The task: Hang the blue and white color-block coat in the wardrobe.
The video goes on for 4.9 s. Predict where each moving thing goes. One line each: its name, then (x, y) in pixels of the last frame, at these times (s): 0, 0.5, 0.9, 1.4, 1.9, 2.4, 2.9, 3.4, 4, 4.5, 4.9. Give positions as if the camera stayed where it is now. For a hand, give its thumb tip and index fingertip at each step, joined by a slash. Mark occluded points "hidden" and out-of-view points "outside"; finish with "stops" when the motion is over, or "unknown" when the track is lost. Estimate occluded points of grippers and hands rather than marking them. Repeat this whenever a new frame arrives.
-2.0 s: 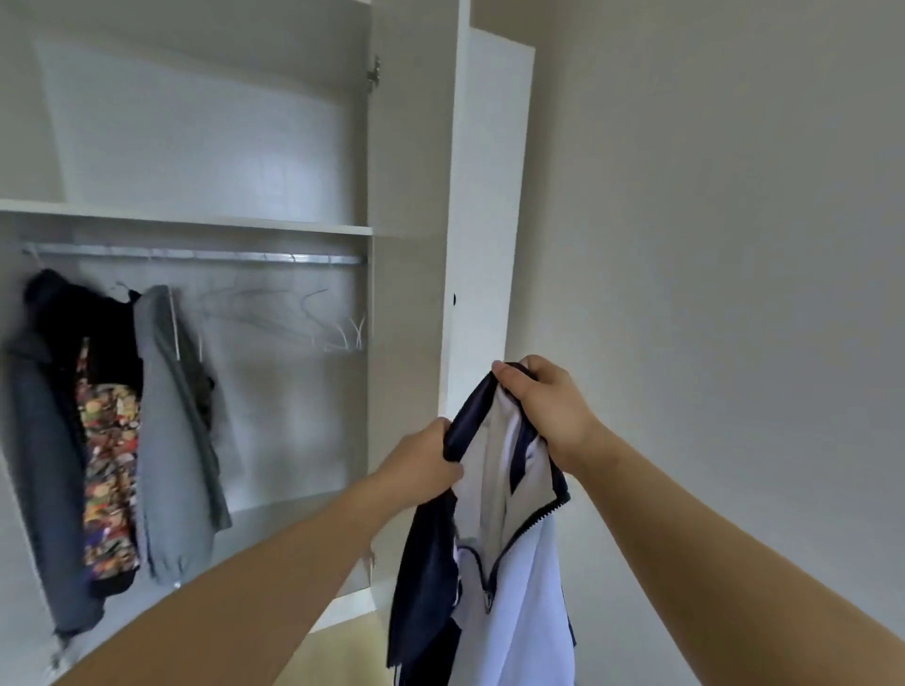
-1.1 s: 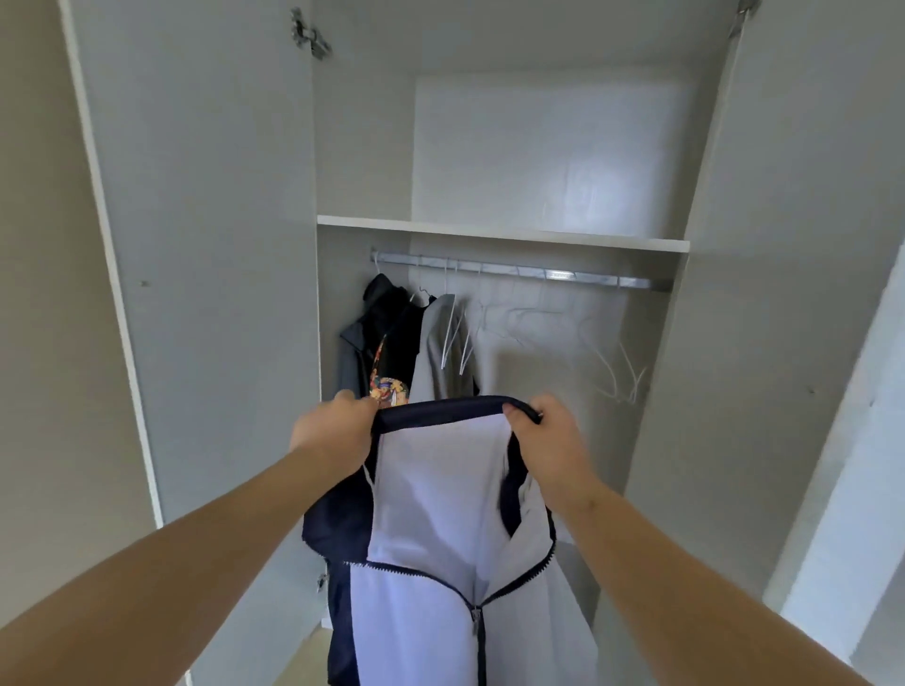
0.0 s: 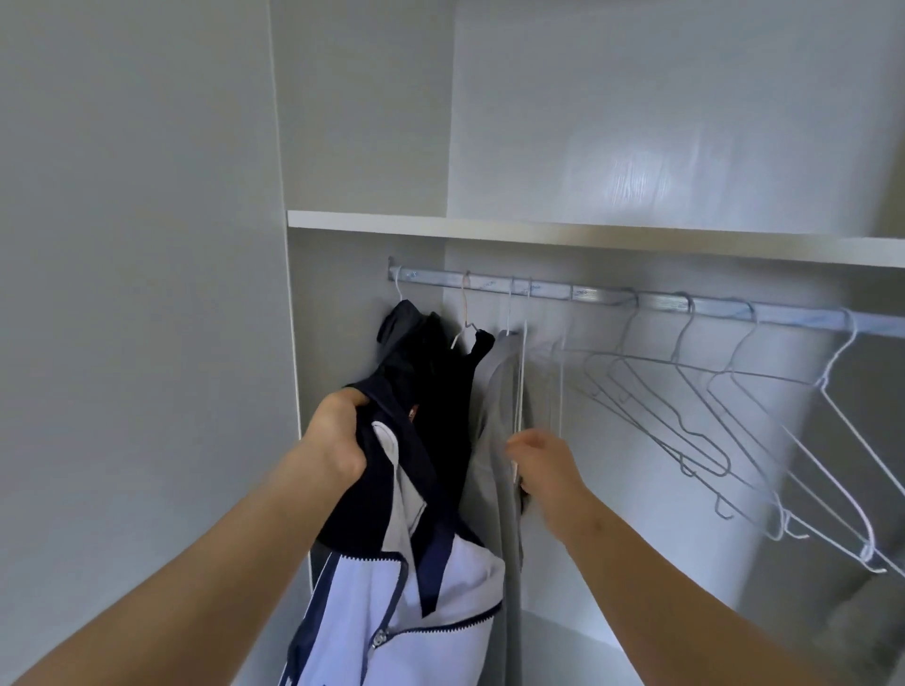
navy blue and white zip coat: (396, 559) (442, 499) (437, 484) (424, 497) (429, 599) outside outside outside outside outside outside
white wire hanger: (520, 396) (522, 390) (528, 365) (516, 381) (516, 458) (571, 645) outside outside outside outside outside
left hand: (375, 401)/(394, 399) (401, 386)/(416, 377) (401, 376)/(404, 381) (411, 390)/(416, 387) (450, 478)/(455, 478) (537, 601)/(533, 542) outside outside (490, 612)/(495, 619) (557, 637)/(569, 639) outside
right hand: (511, 449)/(504, 446) (510, 416)/(513, 398) (524, 382)/(521, 379) (510, 393)/(504, 395) (517, 496)/(512, 502) outside outside outside outside outside outside

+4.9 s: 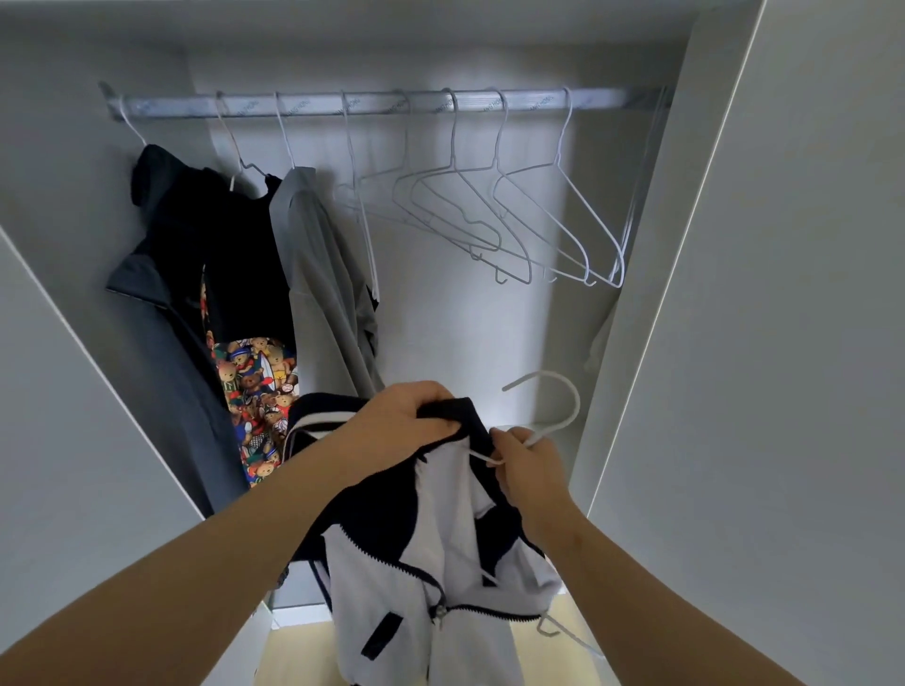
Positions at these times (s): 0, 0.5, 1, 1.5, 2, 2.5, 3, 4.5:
navy blue and white zip coat: (424, 552) (430, 518) (372, 492) (344, 515) (389, 519) (394, 526) (390, 519) (461, 519)
white wire hanger: (481, 495) (488, 429) (462, 361) (358, 381) (345, 418) (357, 412) (364, 366) (463, 392)
left hand: (454, 420)/(459, 420) (440, 384)/(427, 379) (401, 317)/(383, 336) (280, 329)/(271, 349) (289, 378)/(279, 395) (351, 376)/(309, 402) (359, 339)/(341, 372) (408, 352)/(408, 342)
right hand: (490, 438)/(503, 460) (511, 420)/(520, 402) (457, 482)/(499, 431) (475, 482)/(460, 482) (522, 442)/(514, 446) (545, 399)/(558, 418) (455, 431)/(455, 437) (533, 388)/(547, 422)

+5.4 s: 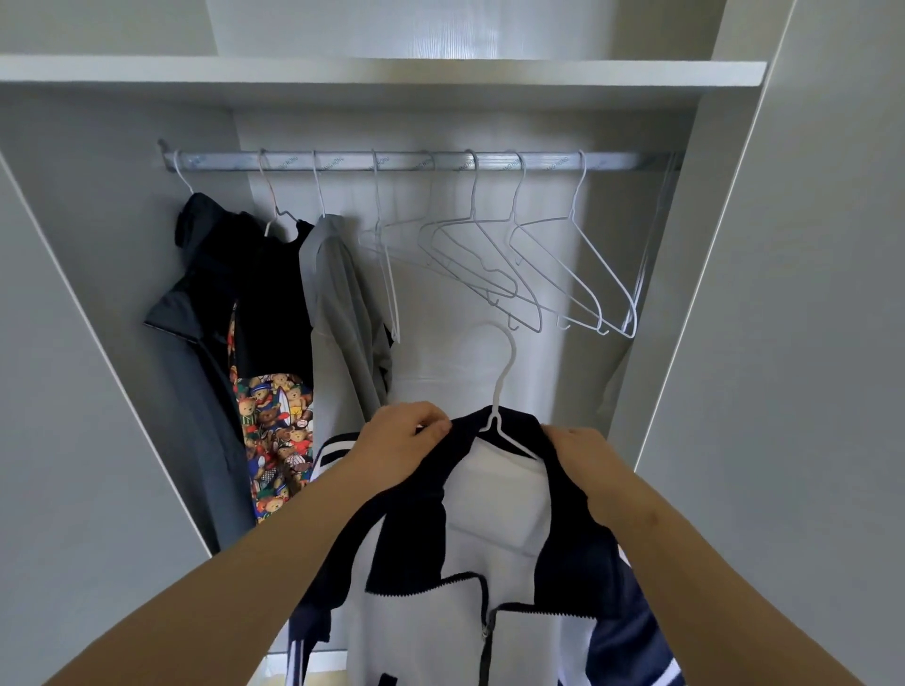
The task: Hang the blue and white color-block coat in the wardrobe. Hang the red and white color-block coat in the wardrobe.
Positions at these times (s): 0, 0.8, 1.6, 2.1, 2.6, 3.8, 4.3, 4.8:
navy blue and white zip coat: (481, 566) (451, 468) (351, 321) (346, 272) (355, 286) (365, 326) (365, 326) hidden
white wire hanger: (495, 438) (416, 355) (322, 217) (321, 175) (331, 186) (349, 183) hidden hidden
left hand: (445, 419)/(450, 426) (348, 350)/(364, 345) (323, 259)/(328, 250) (333, 248)/(333, 238) (332, 249)/(335, 233) (460, 355)/(470, 350) (686, 592)/(706, 601) outside
right hand: (534, 425)/(538, 457) (449, 387)/(446, 402) (372, 266)/(364, 267) (366, 213)/(361, 214) (365, 224)/(364, 228) (486, 364)/(481, 364) (729, 647)/(719, 644) outside

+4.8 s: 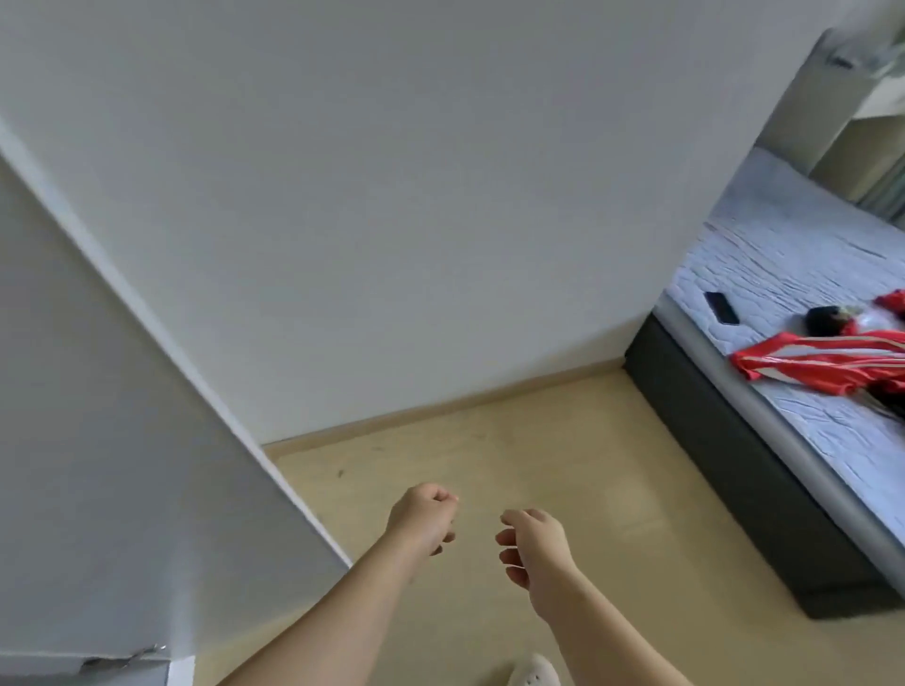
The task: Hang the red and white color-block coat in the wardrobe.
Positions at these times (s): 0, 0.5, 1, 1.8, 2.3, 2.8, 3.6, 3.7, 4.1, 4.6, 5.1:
red and white zip coat: (827, 361) (827, 361) (827, 361) (827, 361) (827, 361) (866, 375) outside outside outside outside (857, 99)
left hand: (448, 501)/(460, 502) (676, 431)/(695, 434) (816, 365)/(836, 369) (881, 326)/(895, 328) (794, 348)/(798, 352) (796, 359)/(791, 356) outside outside outside outside outside
right hand: (503, 522)/(498, 526) (733, 470)/(729, 468) (853, 413)/(852, 408) outside (874, 388)/(875, 384) (848, 404)/(848, 402) outside outside outside outside outside

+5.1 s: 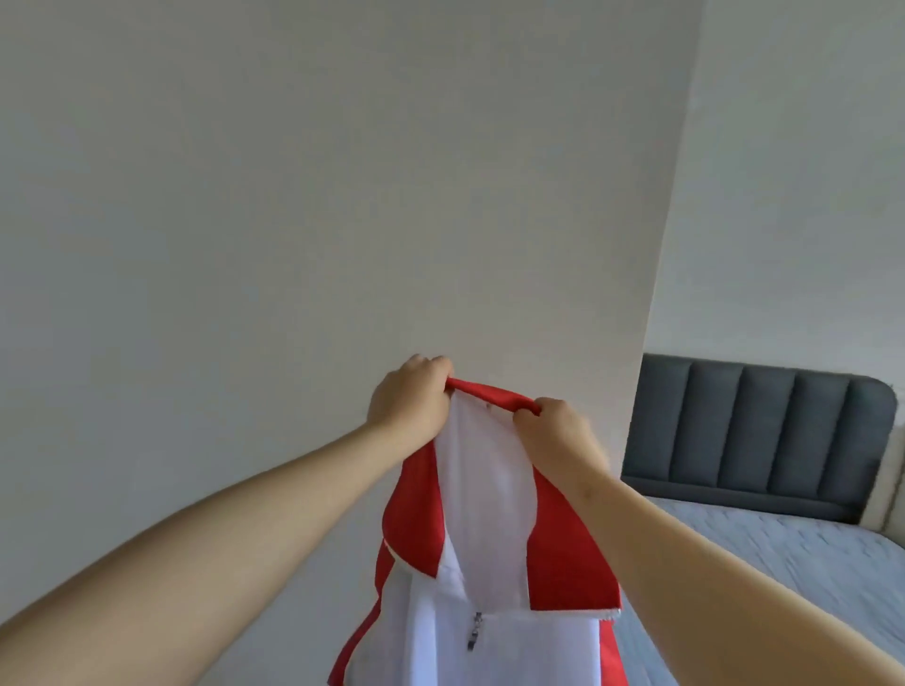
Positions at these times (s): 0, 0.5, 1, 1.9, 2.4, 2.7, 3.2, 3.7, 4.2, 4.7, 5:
red and white zip coat: (488, 552) outside hidden hidden hidden hidden hidden hidden hidden hidden hidden
left hand: (435, 378)/(445, 376) (54, 518)/(93, 494) outside unknown
right hand: (527, 418)/(521, 433) (305, 435)/(295, 447) outside unknown

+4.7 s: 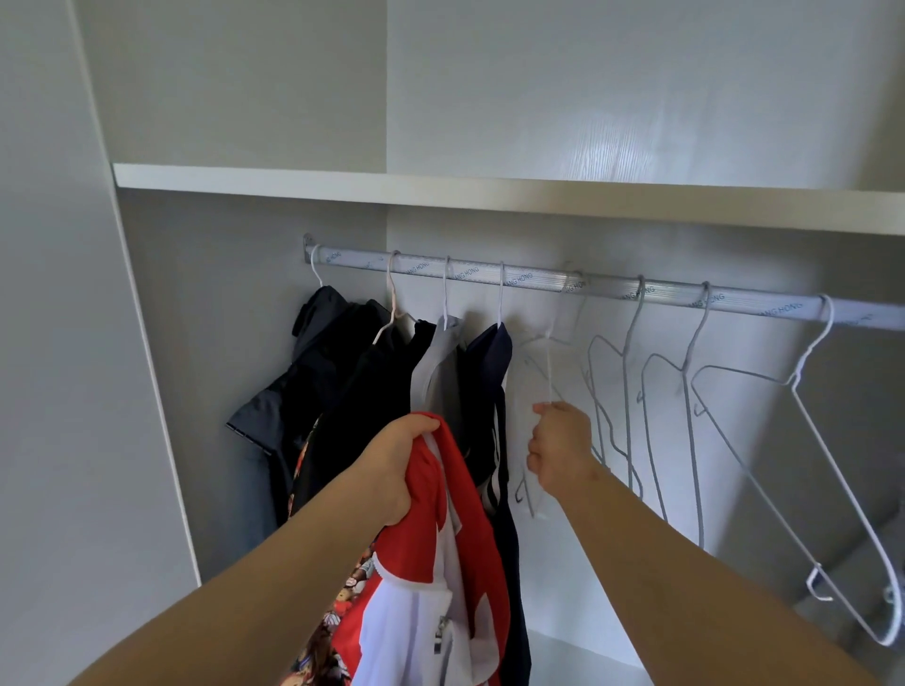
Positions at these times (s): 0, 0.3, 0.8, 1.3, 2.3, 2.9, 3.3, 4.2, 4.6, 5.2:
red and white zip coat: (431, 566) (442, 580) (445, 610) outside outside outside outside outside outside outside
white wire hanger: (544, 410) (583, 411) (540, 421) (523, 595) outside outside outside outside outside outside
left hand: (447, 427)/(452, 448) (464, 435)/(467, 458) (453, 448)/(458, 471) (472, 582)/(466, 612) outside outside outside outside (484, 662)/(481, 647) (497, 675)/(503, 659)
right hand: (545, 425)/(527, 415) (573, 422)/(566, 413) (527, 431)/(527, 439) (528, 642)/outside outside outside outside outside outside outside

